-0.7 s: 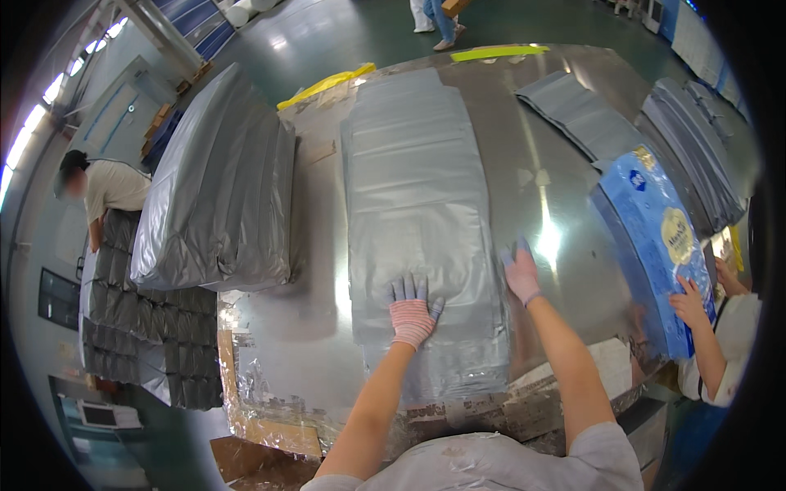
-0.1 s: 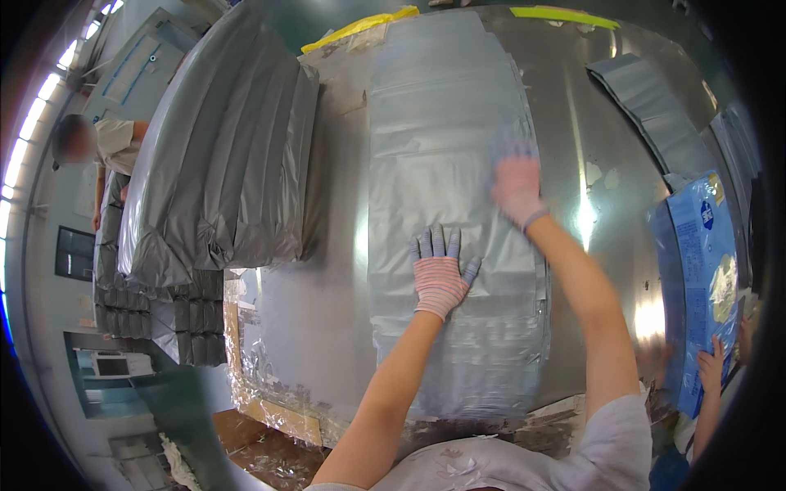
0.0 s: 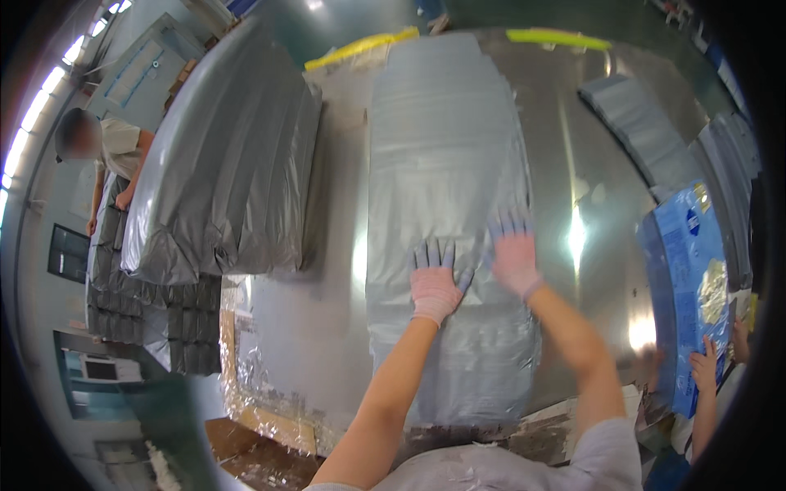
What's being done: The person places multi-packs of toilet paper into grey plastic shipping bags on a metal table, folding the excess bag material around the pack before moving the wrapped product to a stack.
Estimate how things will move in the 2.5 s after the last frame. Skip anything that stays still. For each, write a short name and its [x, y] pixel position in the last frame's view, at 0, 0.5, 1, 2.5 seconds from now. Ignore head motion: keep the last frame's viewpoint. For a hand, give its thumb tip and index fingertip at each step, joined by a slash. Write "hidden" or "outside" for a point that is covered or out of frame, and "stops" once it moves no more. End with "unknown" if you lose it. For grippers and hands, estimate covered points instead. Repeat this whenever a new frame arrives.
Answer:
left hand: [470, 270]/[447, 241] [420, 334]/[399, 305] [356, 421]/[331, 407] [361, 418]/[341, 399]
right hand: [489, 249]/[497, 216] [512, 428]/[528, 408] [514, 431]/[537, 408] [446, 446]/[472, 433]

